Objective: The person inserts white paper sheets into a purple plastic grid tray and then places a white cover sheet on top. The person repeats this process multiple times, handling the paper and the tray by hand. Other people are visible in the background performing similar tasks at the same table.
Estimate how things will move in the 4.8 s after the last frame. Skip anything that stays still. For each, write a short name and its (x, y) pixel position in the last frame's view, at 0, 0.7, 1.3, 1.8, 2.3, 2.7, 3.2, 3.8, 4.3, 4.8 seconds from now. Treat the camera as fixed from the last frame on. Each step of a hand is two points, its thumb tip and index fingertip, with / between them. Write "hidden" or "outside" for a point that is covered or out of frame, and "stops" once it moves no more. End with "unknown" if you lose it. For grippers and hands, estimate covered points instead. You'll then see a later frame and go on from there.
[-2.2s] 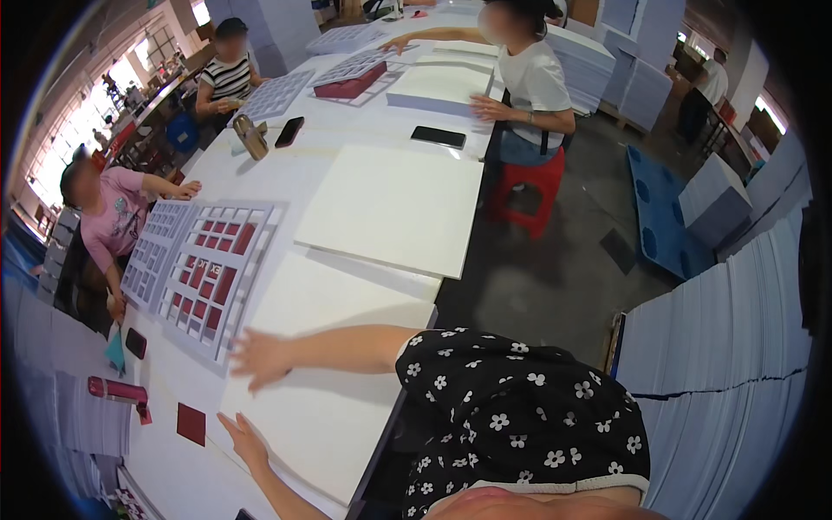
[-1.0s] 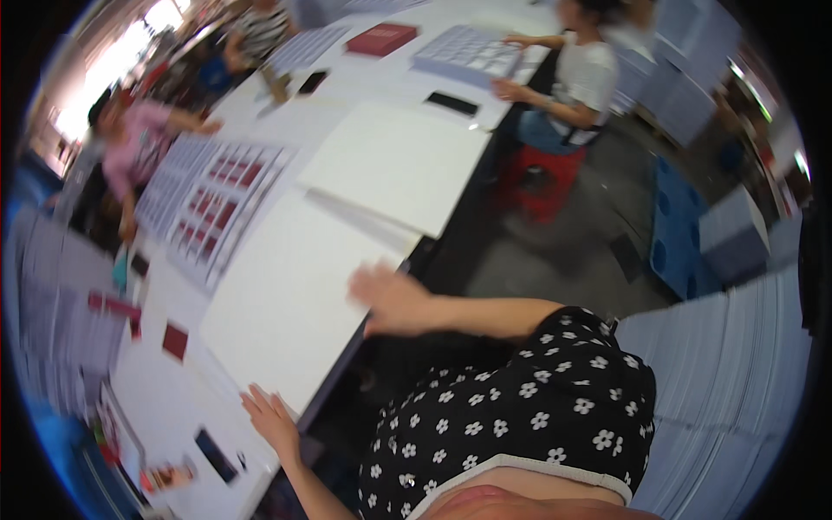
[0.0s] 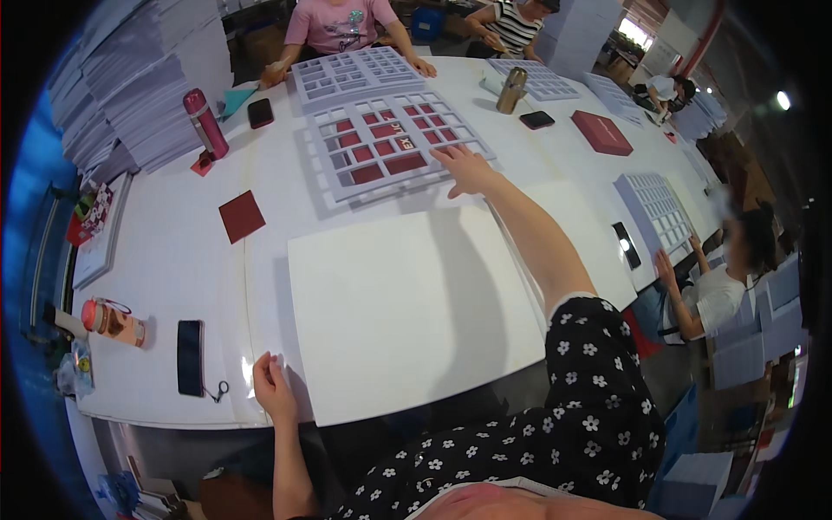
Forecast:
purple grid tray: (393, 140) (392, 134) (408, 334) (411, 313) (422, 311) (420, 304) (416, 298) (406, 292) stops
left hand: (270, 364)/(268, 355) (271, 364)/(269, 355) (273, 354)/(273, 347) (263, 351)/(264, 341) (314, 408)/(290, 386) (308, 403)/(294, 387) (312, 407)/(291, 394) (264, 367)/(261, 359) (284, 365)/(276, 362) (283, 369)/(275, 365)
right hand: (454, 200)/(431, 152) (437, 187)/(419, 143) (478, 400)/(457, 347) (459, 381)/(454, 324) (520, 361)/(533, 329) (522, 351)/(531, 337) (522, 348)/(527, 342) (543, 323)/(558, 316) (576, 309)/(579, 313) (583, 332)/(578, 334)

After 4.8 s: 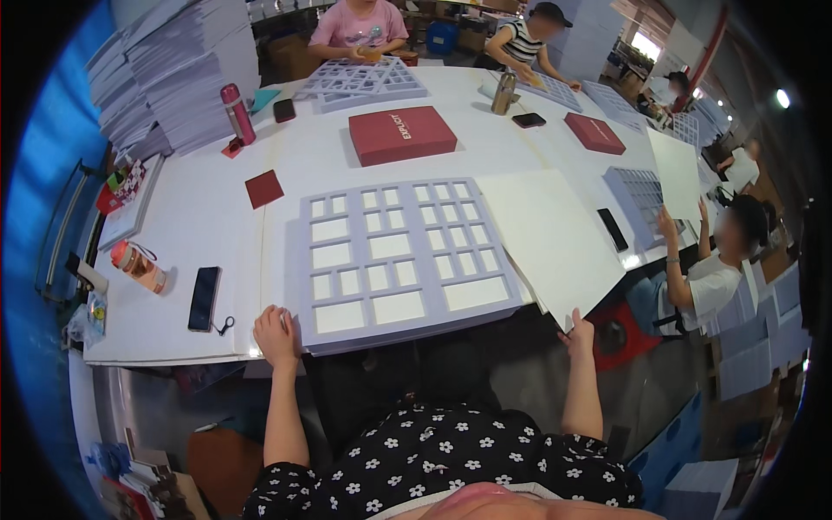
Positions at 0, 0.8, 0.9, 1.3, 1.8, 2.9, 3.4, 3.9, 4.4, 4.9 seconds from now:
white cover sheet: (551, 243) (413, 236) (416, 240) (410, 229) (409, 242) (413, 243) (406, 253) (403, 256) (399, 262) (398, 268)
left hand: (287, 314)/(280, 310) (244, 292)/(274, 279) (270, 305)/(278, 289) (299, 297)/(293, 276) (303, 301)/(296, 281) (305, 305)/(298, 285) (307, 308)/(300, 288) (309, 310)/(302, 291) (311, 313)/(298, 296) (302, 310)/(298, 292)
right hand: (573, 310)/(569, 314) (525, 280)/(517, 272) (523, 279)/(513, 271) (518, 274)/(521, 262) (509, 291)/(507, 274) (519, 296)/(532, 273) (489, 336)/(487, 304) (483, 334)/(487, 301) (441, 353)/(435, 316) (441, 349)/(435, 317)

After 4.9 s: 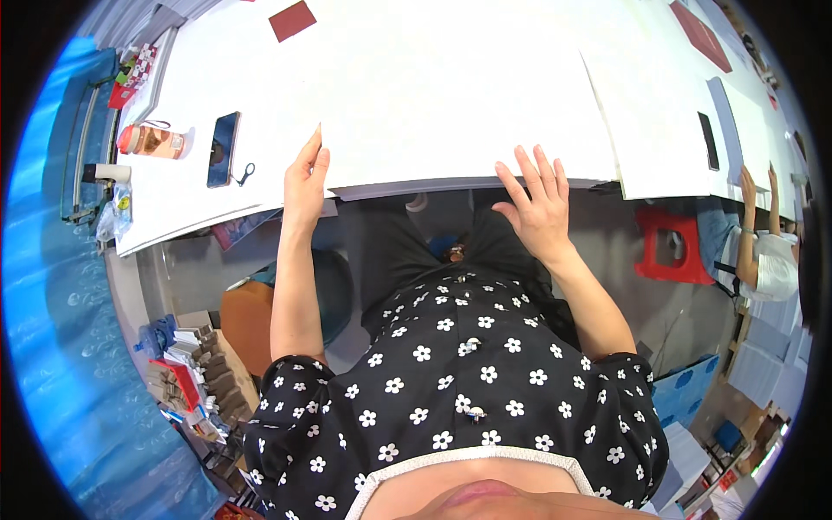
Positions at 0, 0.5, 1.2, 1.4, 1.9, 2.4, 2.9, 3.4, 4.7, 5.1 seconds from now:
white cover sheet: (455, 97) (455, 100) (463, 106) (471, 91) (472, 88) (457, 91) stops
left hand: (328, 148)/(325, 127) (335, 155)/(328, 125) (322, 154)/(314, 130) (320, 154)/(311, 131) (313, 158)/(306, 133) (313, 163)/(306, 137) (331, 162)/(323, 134) (343, 166)/(333, 131) (334, 157)/(328, 126) (364, 134)/(351, 100)

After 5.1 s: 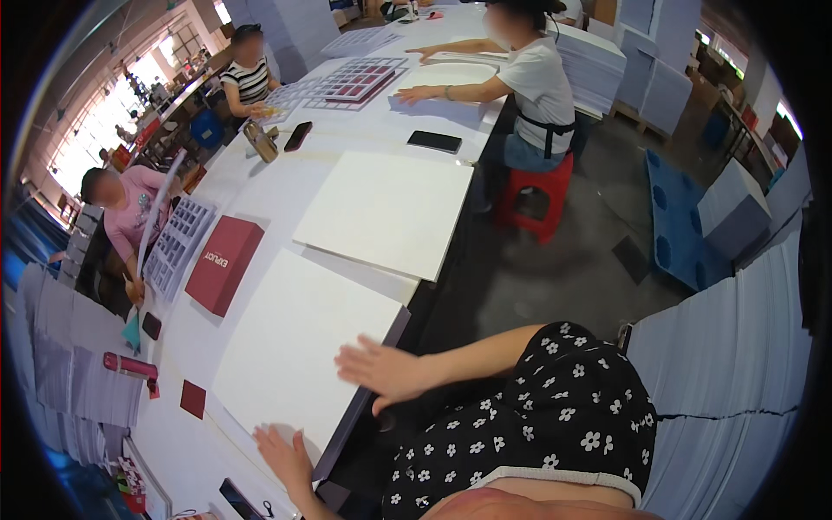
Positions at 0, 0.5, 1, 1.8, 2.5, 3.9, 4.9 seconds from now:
purple grid tray: (159, 214) (159, 214) (159, 214) (223, 260) (215, 311) (306, 361) (304, 357)
left hand: (295, 436)/(269, 426) (254, 426)/(239, 419) (277, 450)/(263, 450) (280, 447)/(264, 448) (278, 447)/(265, 448) (322, 477)/(298, 474) (313, 480)/(303, 485)
right hand: (377, 413)/(341, 370) (372, 446)/(328, 428) (260, 351)/(239, 335) (274, 254)/(235, 252) (287, 313)/(235, 298) (414, 304)/(405, 270) (406, 308)/(404, 297)

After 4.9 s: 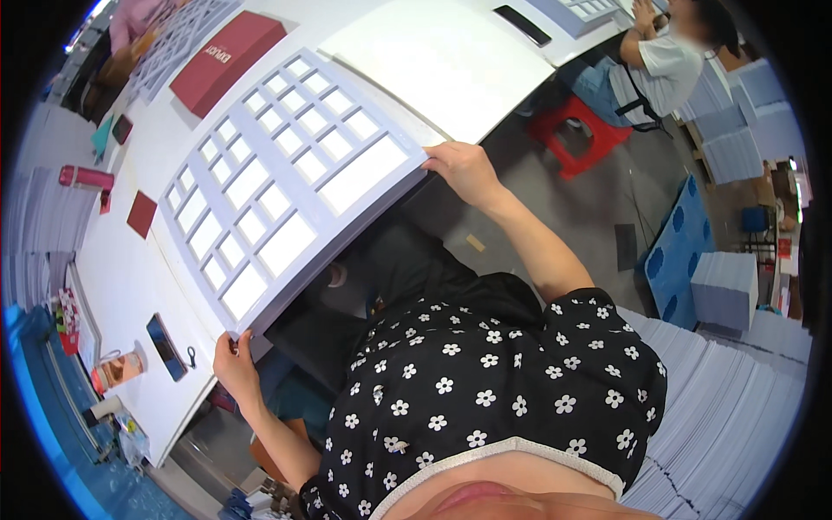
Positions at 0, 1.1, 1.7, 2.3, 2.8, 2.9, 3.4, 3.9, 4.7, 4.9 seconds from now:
white cover sheet: (435, 65) (432, 47) (440, 52) (218, 163) (252, 176) (255, 175) (260, 177) (260, 174) (253, 195) (257, 201)
left hand: (244, 333)/(232, 337) (204, 357)/(205, 338) (198, 347)/(199, 326) (142, 348)/(164, 302) (199, 311)/(182, 293) (200, 309)/(185, 291) (198, 304)/(184, 287) (200, 301)/(184, 285) (207, 300)/(193, 284) (209, 299)/(194, 284)
right hand: (424, 165)/(427, 152) (498, 112)/(499, 111) (502, 118)/(499, 115) (409, 142)/(391, 129) (411, 139)/(404, 117) (413, 142)/(405, 121) (412, 146)/(402, 127) (410, 147)/(402, 128) (407, 210)/(378, 182) (400, 219)/(377, 181)

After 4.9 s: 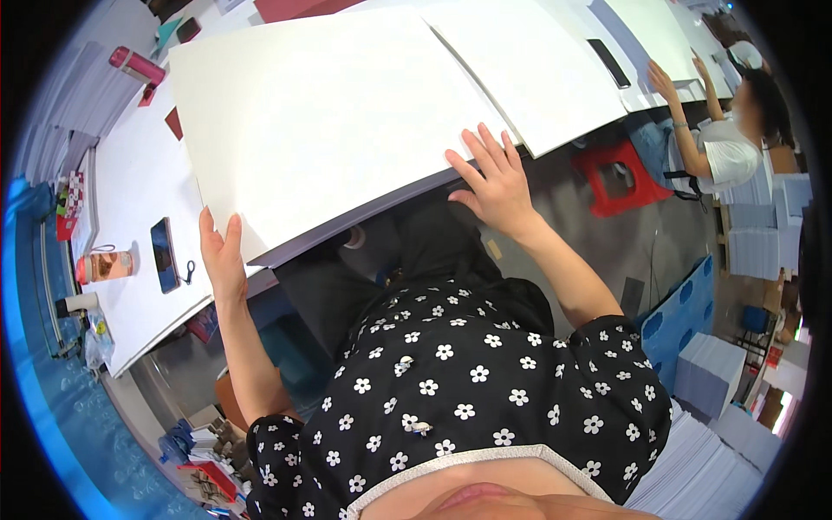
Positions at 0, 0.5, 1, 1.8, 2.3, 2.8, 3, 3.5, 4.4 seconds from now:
white cover sheet: (331, 127) (323, 123) (332, 136) (325, 135) (343, 140) (349, 125) (349, 118) (345, 125) (330, 128)
right hand: (455, 198)/(449, 152) (404, 231)/(380, 190) (407, 224)/(382, 191) (411, 218)/(386, 189) (404, 228)/(381, 193) (460, 179)/(493, 138) (462, 161)/(485, 125) (404, 76)/(423, 57) (332, 50)/(352, 21)

